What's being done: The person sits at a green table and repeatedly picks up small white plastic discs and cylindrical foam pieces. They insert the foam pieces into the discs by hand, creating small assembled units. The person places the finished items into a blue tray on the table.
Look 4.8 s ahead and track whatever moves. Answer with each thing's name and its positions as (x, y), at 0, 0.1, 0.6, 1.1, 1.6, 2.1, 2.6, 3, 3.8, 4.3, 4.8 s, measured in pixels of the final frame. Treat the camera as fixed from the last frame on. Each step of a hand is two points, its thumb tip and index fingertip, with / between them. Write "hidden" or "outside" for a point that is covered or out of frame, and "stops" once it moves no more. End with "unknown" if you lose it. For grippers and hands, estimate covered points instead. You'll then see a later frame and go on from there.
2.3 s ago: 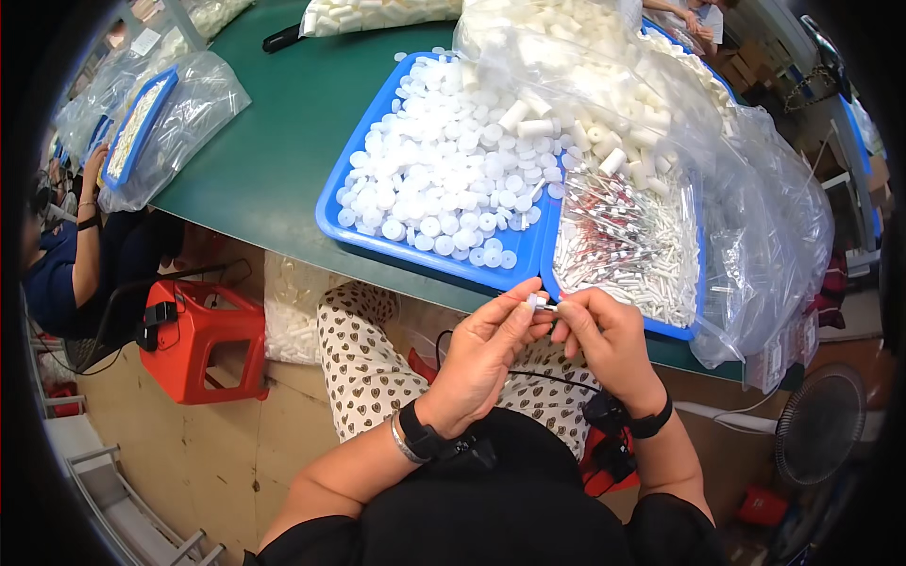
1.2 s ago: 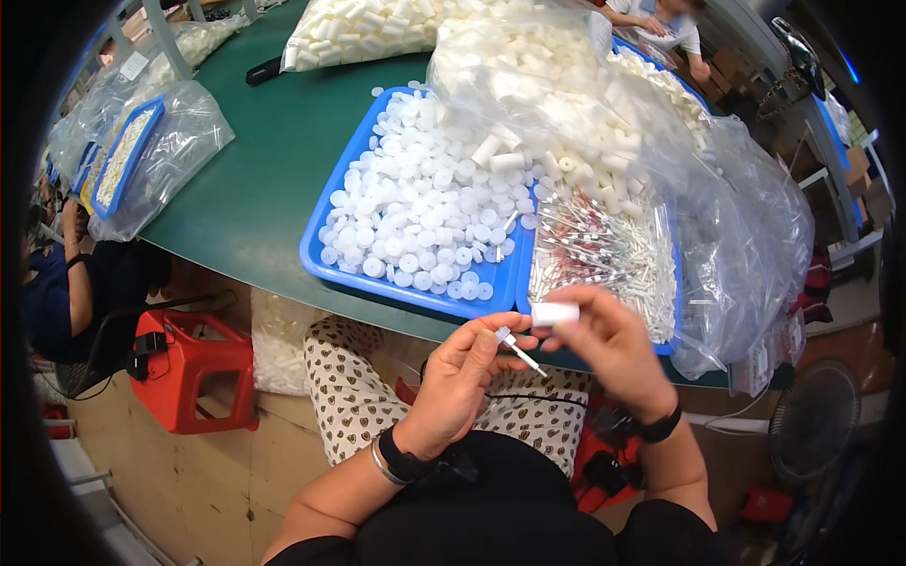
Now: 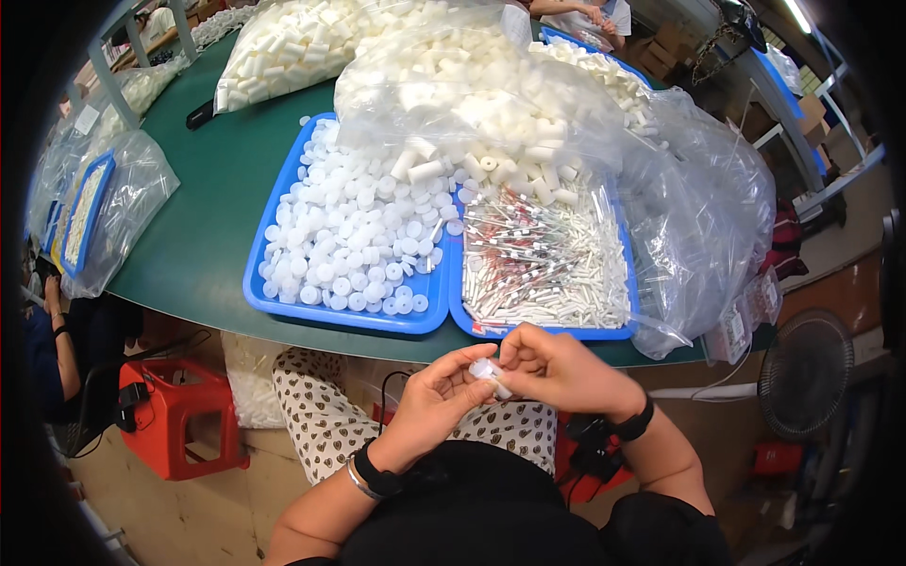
white plastic disc with wired pin: (478, 368) (475, 365) (452, 373) (428, 366) (451, 397) (448, 390) (433, 375) (425, 386) hidden hidden hidden
white foam cylinder: (493, 376) (493, 378) (478, 377) (455, 363) (467, 395) (462, 390) (446, 379) (439, 393) hidden hidden hidden
clear plastic tube: hidden hidden hidden (485, 361) (480, 396) (472, 391) (455, 383) (448, 401) hidden hidden hidden
thin pin with red wires: hidden hidden hidden hidden hidden hidden hidden hidden hidden (567, 283) (540, 303)
left hand: (489, 380)/(493, 349) (487, 376)/(491, 350) (476, 372)/(487, 364) (448, 355)/(456, 348) (482, 402)/(491, 355) (443, 370)/(477, 343) (410, 359)/(458, 340) (391, 367)/(440, 348) (424, 343)/(428, 335) (414, 299)/(416, 291) (408, 304)/(411, 295)
right hand: (507, 370)/(508, 361) (542, 299)/(543, 296) (611, 201)/(619, 192) (485, 379)/(481, 353) (469, 403)/(462, 385) (456, 396)/(454, 379) (443, 387)/(442, 369) (443, 377)/(427, 404) (535, 311)/(537, 303) (567, 293)/(574, 287) (541, 312)/(548, 304)

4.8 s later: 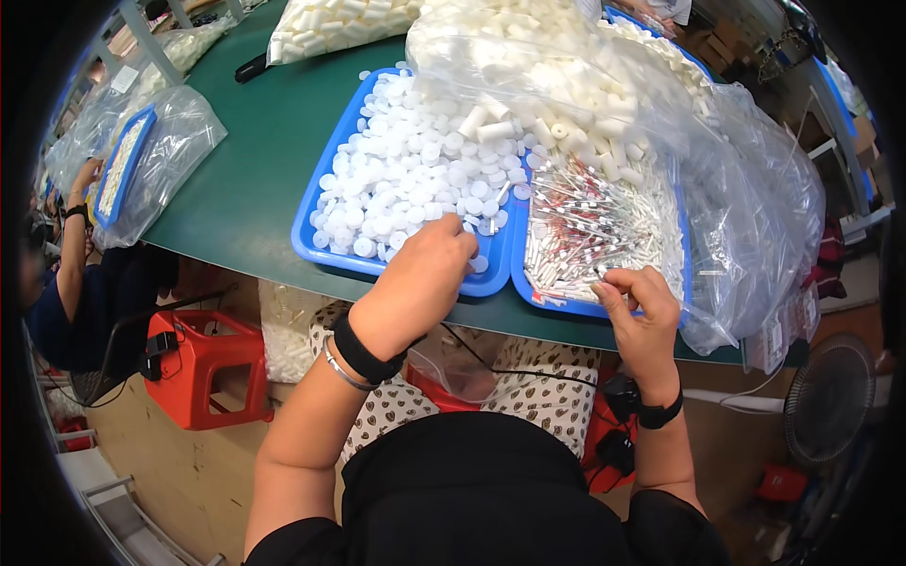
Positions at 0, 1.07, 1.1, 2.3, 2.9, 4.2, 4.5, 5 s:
white plastic disc: hidden (501, 309) (503, 309) (516, 320) (494, 294) (502, 283) (488, 278) (501, 278)
thin pin with red wires: (600, 279) (541, 323) (542, 322) (531, 341) (521, 305) (516, 305) (503, 298) (513, 297)
left hand: (464, 267)/(468, 257) (485, 296)/(509, 293) (487, 298)/(510, 294) (497, 312)/(521, 310) (478, 291)/(498, 276) (496, 281)/(510, 268) (482, 268)/(500, 261) (491, 266)/(512, 263)
right hand: (600, 288)/(608, 281) (552, 333)/(555, 332) (553, 332)/(556, 332) (609, 286)/(605, 279) (566, 328)/(568, 316) (567, 111)/(565, 81) (569, 54)/(592, 35) (605, 86)/(607, 75)

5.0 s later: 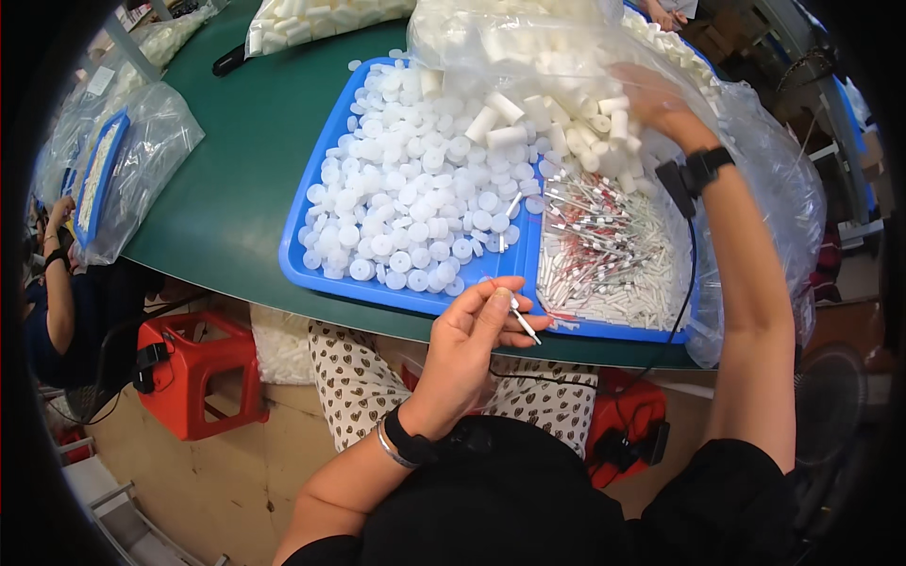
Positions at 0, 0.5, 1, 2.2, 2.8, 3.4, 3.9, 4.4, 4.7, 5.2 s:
white plastic disc: (511, 301) hidden hidden hidden (553, 330) (526, 344) (522, 342) (530, 360) (523, 363) (520, 367)
thin pin with red wires: (524, 323) hidden hidden (600, 256) (561, 354) (540, 369) (541, 362) (545, 378) (546, 381) (540, 386)
white foam cylinder: hidden hidden hidden (628, 269) (627, 261) (555, 351) (539, 352) (545, 369) (546, 378) (540, 384)
clear bag of foam cylinders: (531, 64) (549, 47) (562, 62) (546, 95) (553, 108) stops
clear bag of transparent tubes: (772, 205) (772, 205) (772, 205) (772, 205) (772, 205) (772, 205) (772, 205) (772, 205) (772, 205) (749, 225)
left hand: (502, 292)/(521, 283) (533, 284)/(540, 263) (539, 285)/(546, 264) (585, 264)/(593, 247) (543, 326)/(564, 314) (512, 343)/(536, 328) (513, 345)/(529, 325) (532, 365)/(537, 335) (539, 363)/(544, 352) (544, 365)/(545, 362)
right hand: (617, 84)/(618, 70) outside outside (658, 45)/(658, 25) (634, 273)/(629, 247) (553, 360)/(549, 340) (542, 371)/(546, 358) (557, 374)/(556, 362) (709, 292)/(707, 276) (762, 230)/(774, 234)

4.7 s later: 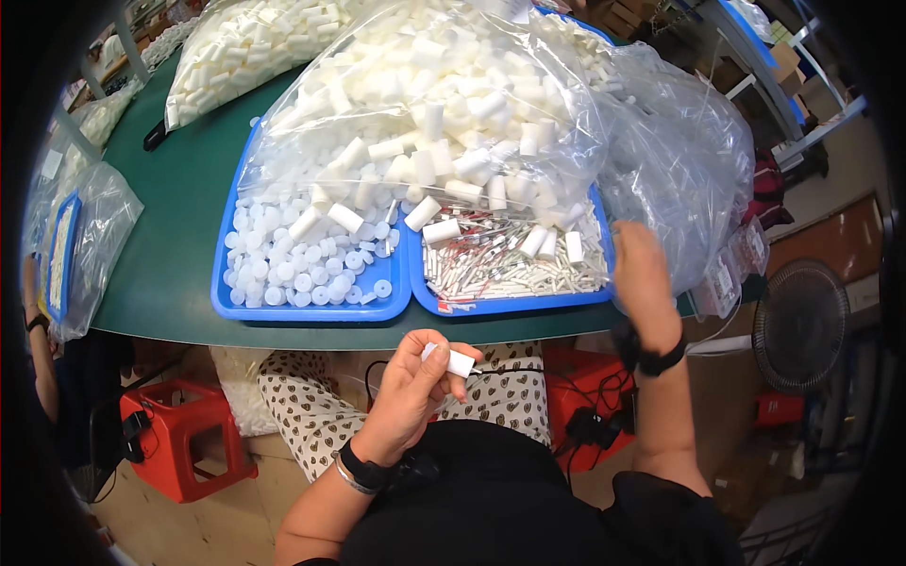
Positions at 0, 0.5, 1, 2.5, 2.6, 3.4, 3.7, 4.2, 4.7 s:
white plastic disc: (429, 352) (430, 358) (459, 352) (434, 364) (435, 366) (401, 353) (401, 355) (420, 378) (414, 365)
thin pin with red wires: (456, 365) (456, 373) (484, 366) (461, 376) (462, 377) (441, 359) (441, 355) hidden hidden
white foam cylinder: (454, 362) (453, 370) (482, 365) (456, 373) (457, 374) (432, 358) (430, 355) (432, 375) (427, 363)
clear plastic tube: hidden hidden hidden (683, 243) (681, 241) (594, 251) (470, 354) (450, 373) (444, 363)
clear bag of transparent tubes: (677, 163) (667, 174) stops
left hand: (442, 349)/(449, 338) (452, 351)/(456, 349) (479, 348)/(484, 347) (457, 356)/(465, 352) (456, 358)/(463, 354) (414, 337)/(430, 343) (411, 339)/(425, 346) (459, 377)/(458, 337) (401, 347)/(437, 321)
right hand: (624, 244)/(617, 230) (683, 175)/(699, 176) (735, 140)/(722, 131) (673, 252)/(681, 236) (676, 257)/(685, 238) (590, 258)/(597, 237) (475, 369)/(466, 342) (450, 379)/(432, 363) (432, 373)/(429, 353)

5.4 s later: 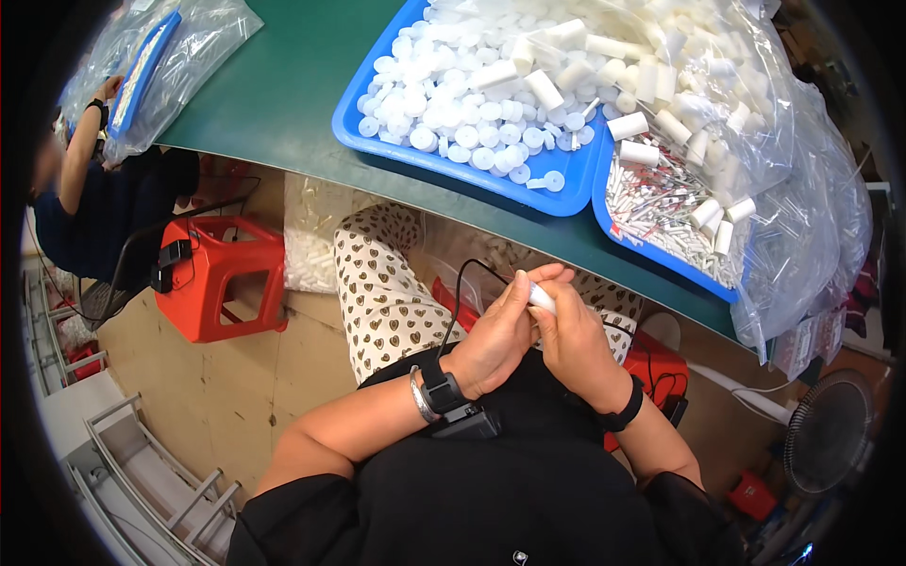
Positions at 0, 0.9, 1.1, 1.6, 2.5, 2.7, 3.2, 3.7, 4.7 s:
white plastic disc: (532, 291) (501, 281) hidden hidden hidden hidden hidden hidden hidden
white foam cylinder: (542, 299) (512, 284) hidden hidden hidden hidden hidden hidden hidden
clear plastic tube: (552, 307) (522, 290) hidden hidden hidden hidden hidden hidden hidden
left hand: (517, 268)/(561, 268) (489, 267)/(520, 282) (514, 283)/(528, 292) (546, 183)/(548, 173) (532, 258)/(557, 259) (528, 256)/(549, 256) (538, 261)/(553, 257) (547, 274)/(567, 268) (545, 262)/(563, 256)
right hand: (534, 309)/(541, 286) (507, 300)/(516, 279) (528, 298)/(533, 279) (665, 229)/(660, 219) (588, 293)/(593, 278) (596, 295)/(594, 278) (600, 295)/(591, 277) (581, 293)/(584, 286) (683, 244)/(684, 243)

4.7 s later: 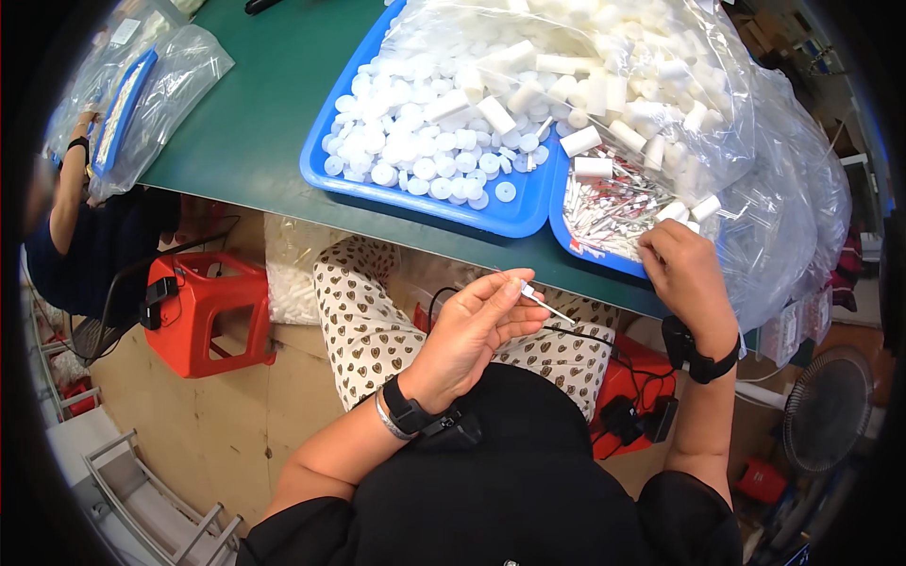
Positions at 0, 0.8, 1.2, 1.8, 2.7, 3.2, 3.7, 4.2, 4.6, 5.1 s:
white plastic disc: (524, 289) (517, 270) (535, 284) (534, 290) (546, 299) (547, 293) (542, 305) (521, 295) (513, 297) (523, 324)
thin pin with red wires: (548, 306) (546, 283) (550, 291) (550, 314) (560, 326) (563, 307) (564, 343) (564, 319) (561, 309) hidden
white foam cylinder: (670, 214) (670, 214) (670, 214) (667, 211) (576, 301) (563, 304) (555, 326) (547, 310) (544, 304) (541, 325)
clear plastic tube: hidden hidden hidden hidden hidden hidden hidden (726, 249) (573, 315) (559, 331)
left hand: (510, 281)/(528, 274) (501, 266)/(519, 251) (524, 288)/(538, 263) (519, 281)/(538, 272) (540, 292)/(558, 284) (537, 295)/(548, 275) (553, 314)/(560, 295) (541, 286)/(556, 303) (537, 290)/(546, 291) (557, 334)/(575, 293)
right hand: (649, 248)/(650, 248) (584, 300)/(588, 292) (560, 299)/(559, 298) (683, 228)/(674, 205) (566, 318)/(586, 300) (570, 311)/(579, 305) (696, 263)/(698, 248) (717, 266)/(727, 238) (571, 335)/(578, 306) (545, 336)/(543, 313)

